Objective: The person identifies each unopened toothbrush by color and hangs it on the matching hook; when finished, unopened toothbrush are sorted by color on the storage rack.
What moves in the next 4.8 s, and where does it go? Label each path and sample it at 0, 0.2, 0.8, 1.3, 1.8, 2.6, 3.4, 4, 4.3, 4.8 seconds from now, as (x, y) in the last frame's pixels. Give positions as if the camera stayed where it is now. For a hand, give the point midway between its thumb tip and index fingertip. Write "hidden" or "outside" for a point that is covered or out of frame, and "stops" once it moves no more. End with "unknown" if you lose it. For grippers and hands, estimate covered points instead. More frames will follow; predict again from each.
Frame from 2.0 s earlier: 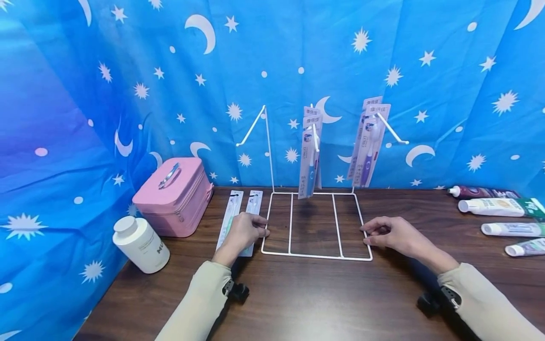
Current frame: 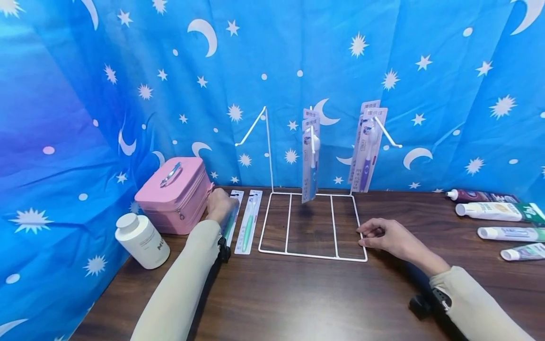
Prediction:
packaged green toothbrush: (231, 221) (232, 220) (234, 210) (241, 214) (238, 209) (243, 193) (256, 172) (261, 162) (262, 159) (261, 154)
left hand: (238, 203) (239, 203) (242, 183) (245, 186) (240, 184) (239, 162) (253, 147) (257, 139) (259, 140) (252, 170)

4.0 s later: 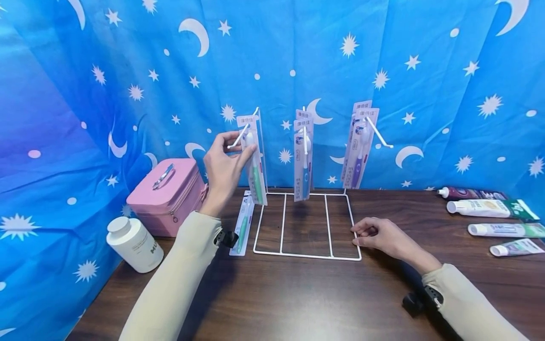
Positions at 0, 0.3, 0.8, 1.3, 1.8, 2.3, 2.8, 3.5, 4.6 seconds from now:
packaged green toothbrush: (244, 223) (244, 223) (244, 223) (244, 223) (244, 222) (244, 222) (245, 222) (232, 221) (221, 191)
left hand: (250, 139) (252, 140) (245, 170) (244, 193) (247, 201) (251, 202) (253, 202) (236, 193) (212, 166)

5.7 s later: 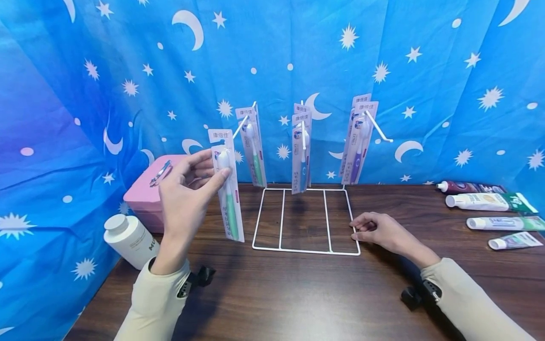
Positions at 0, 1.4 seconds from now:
packaged green toothbrush: (228, 189) (246, 164)
left hand: (222, 162) (242, 143)

